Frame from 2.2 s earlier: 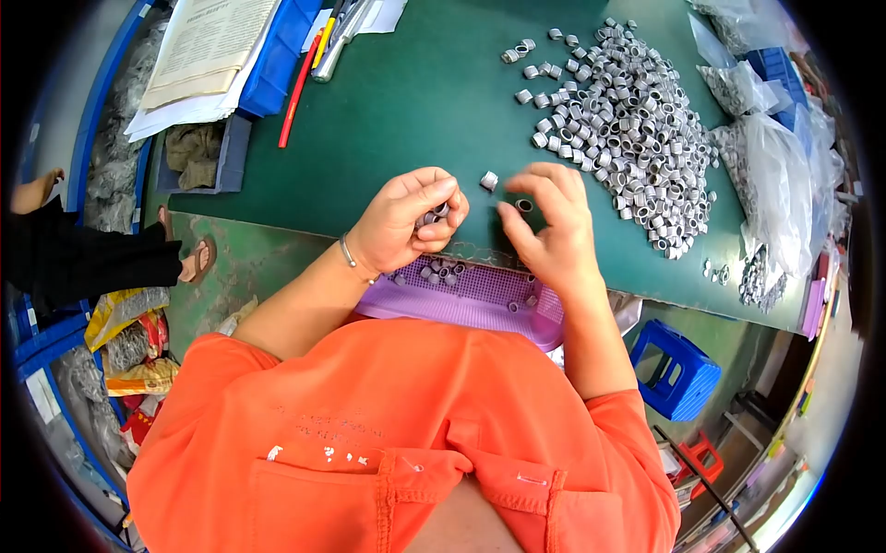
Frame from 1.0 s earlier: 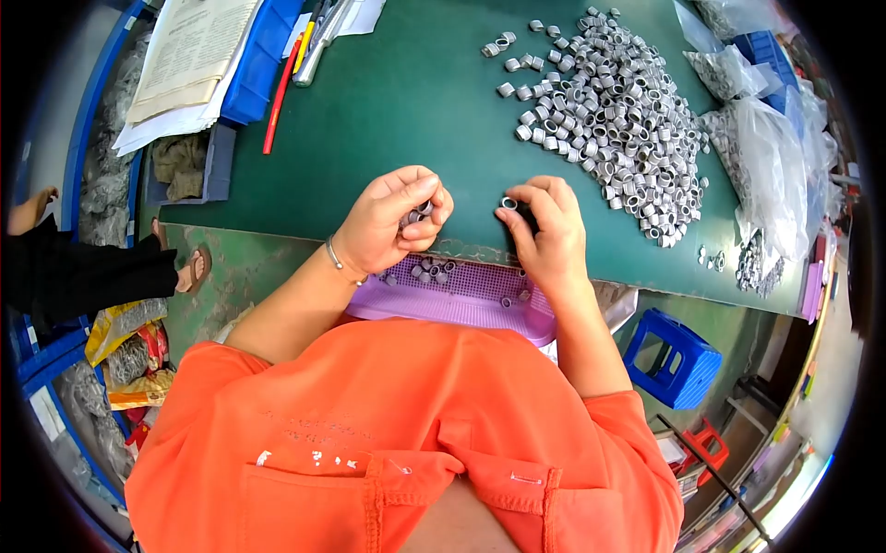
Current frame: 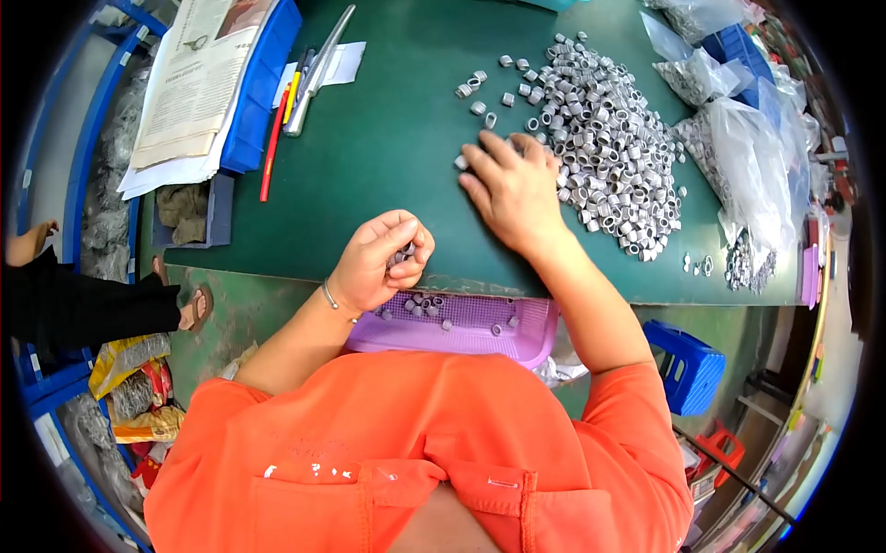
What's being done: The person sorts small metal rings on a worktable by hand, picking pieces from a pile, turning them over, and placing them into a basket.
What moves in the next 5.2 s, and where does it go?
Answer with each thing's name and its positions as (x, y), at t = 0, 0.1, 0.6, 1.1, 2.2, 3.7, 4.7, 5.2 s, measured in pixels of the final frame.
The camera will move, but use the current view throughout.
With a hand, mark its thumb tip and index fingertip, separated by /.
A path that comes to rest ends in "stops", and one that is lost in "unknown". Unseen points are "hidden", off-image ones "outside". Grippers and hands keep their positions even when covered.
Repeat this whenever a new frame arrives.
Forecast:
small batch of metal rings: (498, 149) (492, 177) (487, 223) stops
small metal ring: hidden hidden hidden (557, 192) (562, 253) hidden hidden hidden
small metal ring: hidden hidden (556, 236) (556, 236) (556, 236) (558, 238) (533, 232) (546, 257)
right hand: (469, 179)/(470, 152) (466, 212)/(462, 185) (566, 197)/(558, 169) (550, 205)/(563, 188) (574, 255)/(567, 242) (546, 251)/(554, 234) (535, 237)/(536, 221) (547, 256)/(545, 243)

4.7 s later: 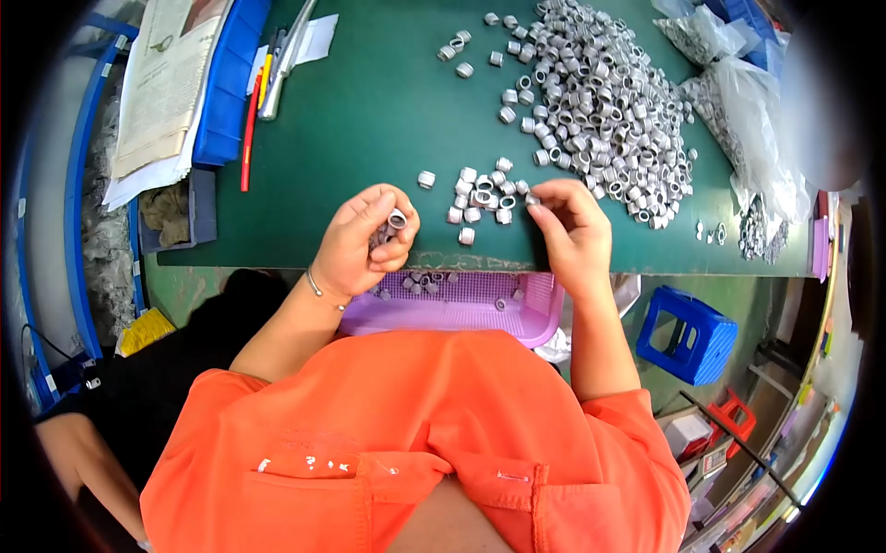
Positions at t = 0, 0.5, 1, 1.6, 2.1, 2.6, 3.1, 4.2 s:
handful of metal rings: (388, 228) (387, 229) (387, 230) (387, 229) (387, 229) (430, 277) (386, 237) (387, 241)
small metal ring: (532, 200) (547, 229) hidden hidden hidden hidden hidden hidden
small metal ring: (504, 216) (504, 216) (504, 218) (518, 232) hidden hidden hidden hidden
small metal ring: (522, 187) (522, 187) (522, 187) (522, 187) (522, 187) (519, 179) (525, 222) (534, 211)
right hand: (535, 206)/(535, 188) (547, 227)/(545, 214) (511, 229)/(511, 211) (522, 237)/(512, 221) (505, 218)/(518, 204) (504, 215)/(500, 199) (528, 236)/(523, 214) (540, 221)/(531, 197)

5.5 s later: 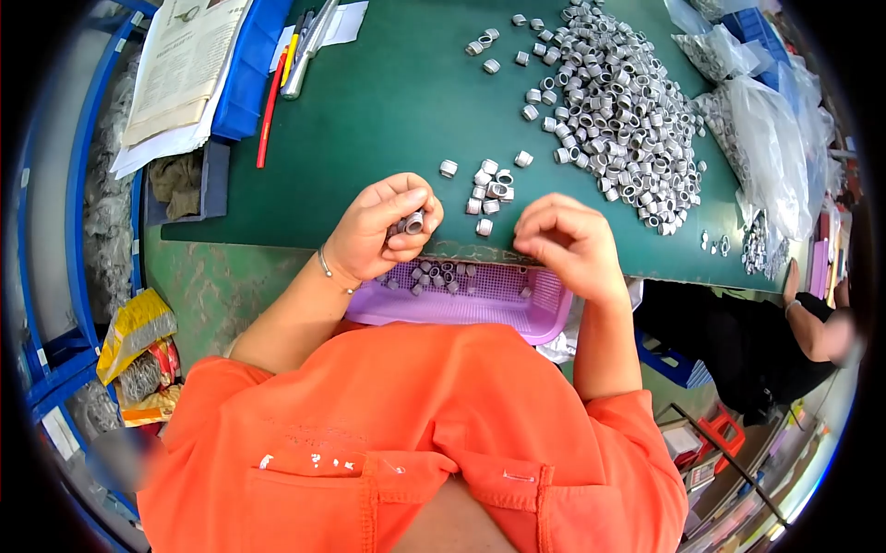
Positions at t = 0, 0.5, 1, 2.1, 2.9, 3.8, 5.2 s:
handful of metal rings: (407, 224) (406, 224) (406, 224) (405, 226) (430, 278) hidden (400, 228)
small metal ring: (523, 159) (538, 210) (501, 298) (462, 306) hidden hidden hidden
small metal ring: (485, 227) (485, 227) (485, 227) (485, 227) (484, 225) (503, 264) (520, 232)
left hand: (416, 188)/(425, 205) (414, 185)/(424, 203) (414, 186)/(426, 203) (412, 186)/(423, 205) (450, 246)/(449, 270) unknown
right hand: (524, 242)/(526, 236) (533, 219)/(528, 195) (505, 301)/(495, 292) (458, 314)/(459, 301) (491, 235)/(497, 219) (502, 264)/(497, 249) (516, 246)/(541, 206)

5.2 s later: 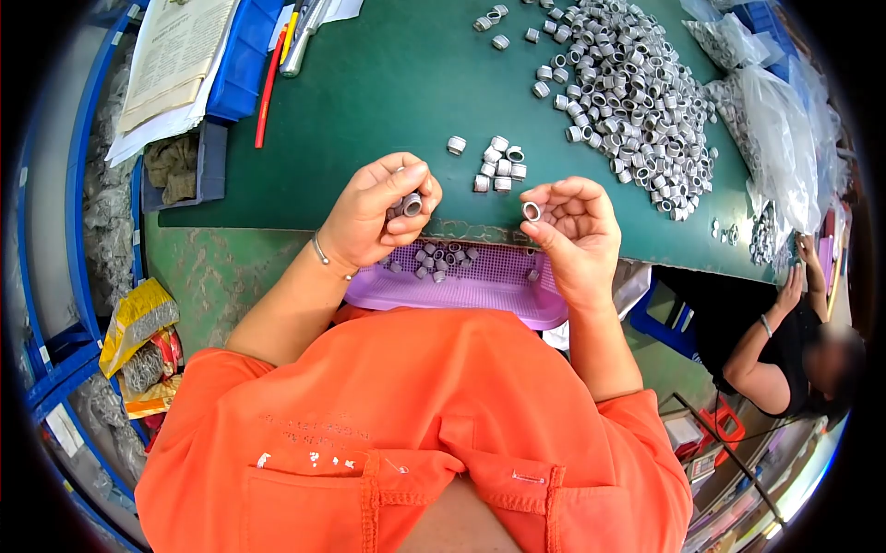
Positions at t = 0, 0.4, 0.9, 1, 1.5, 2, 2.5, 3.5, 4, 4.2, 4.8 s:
handful of metal rings: (406, 206) (438, 244) (414, 206) stops
small metal ring: (532, 212) (481, 232) hidden hidden hidden hidden hidden hidden hidden hidden hidden
small metal ring: (503, 184) (503, 184) (514, 201) (524, 209) (524, 220) hidden hidden hidden hidden hidden hidden
small metal ring: (518, 171) (518, 171) (518, 171) (518, 171) (518, 171) (529, 176) (547, 200) hidden hidden hidden hidden
small metal ring: (504, 167) (504, 167) (504, 167) (504, 167) (504, 167) (504, 167) (504, 167) (526, 203) (544, 215) (524, 243) (489, 283)
left hand: (415, 161)/(420, 185) (444, 188)/(476, 221) (417, 161)/(435, 180) stops
right hand: (529, 226)/(555, 185) (503, 234)/(507, 218) (510, 214)/(522, 197) (511, 220)/(526, 188) (532, 224)/(525, 205) (517, 188)/(528, 164) (555, 202)/(542, 183) (531, 201)/(528, 183) (551, 210)/(552, 201) (539, 223)/(541, 220) (529, 177)/(520, 155)

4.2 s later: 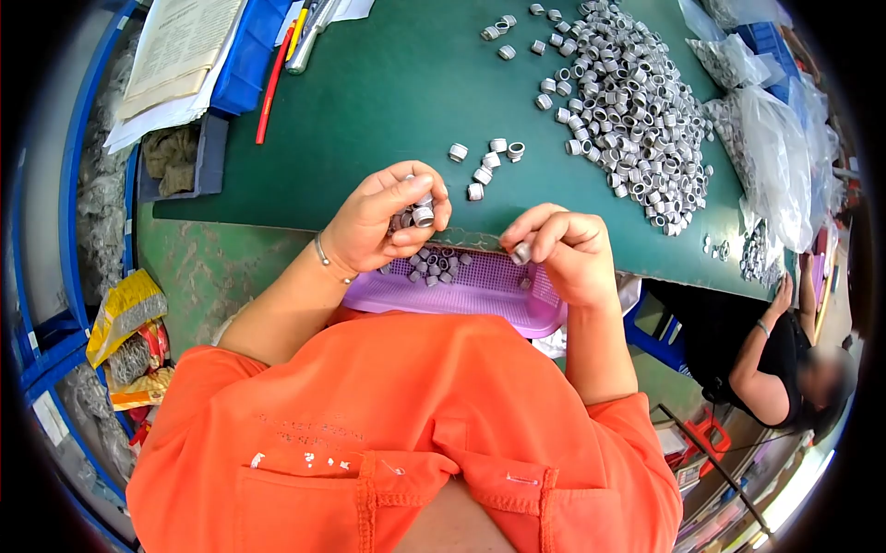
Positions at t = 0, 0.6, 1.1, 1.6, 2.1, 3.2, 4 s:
handful of metal rings: (414, 214) (414, 215) (414, 215) (409, 198) (336, 281) (368, 298) (409, 296)
small metal ring: (522, 253) (485, 291) (485, 291) hidden hidden hidden hidden
small metal ring: (516, 151) (523, 180) hidden hidden hidden hidden hidden
small metal ring: hidden hidden hidden hidden hidden (454, 270) (450, 313)
left hand: (421, 170)/(437, 190) (421, 171)/(438, 191) (421, 172)/(436, 192) (408, 155)/(430, 177) (336, 244)/(355, 263) (385, 290)/(384, 298) (433, 309)/(429, 306)
right hand: (536, 234)/(539, 231) (529, 188)/(521, 166) (527, 170)/(505, 153) (481, 300)/(461, 289) (450, 273)/(427, 254) (462, 276)/(462, 270) (455, 306)/(448, 294)

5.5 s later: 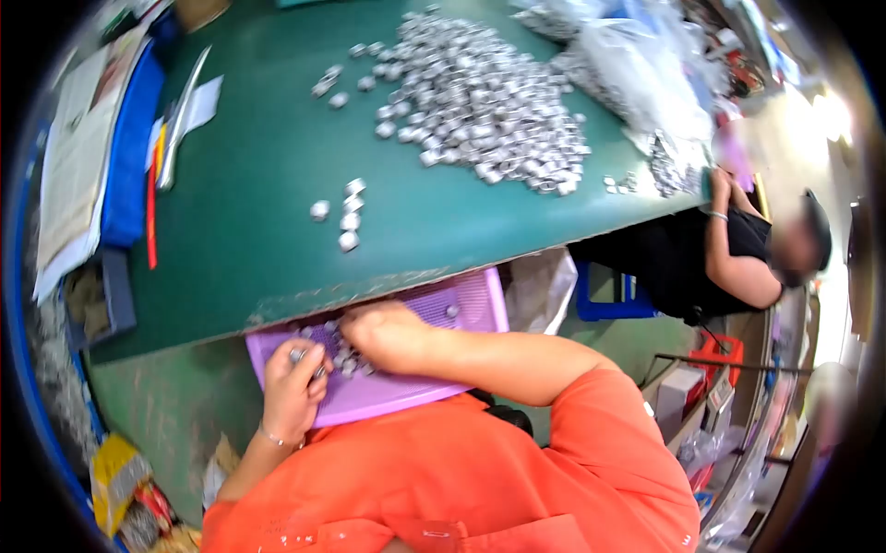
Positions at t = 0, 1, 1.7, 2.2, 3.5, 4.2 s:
handful of metal rings: (307, 362) (306, 379) hidden hidden hidden outside
left hand: (315, 347)/(312, 350) (302, 361)/(313, 360) unknown
right hand: (360, 340)/(355, 336) (349, 251)/(341, 231) (365, 233)/(352, 196) (372, 227)/(363, 194) (359, 230)/(359, 189) (381, 212)/(383, 171)

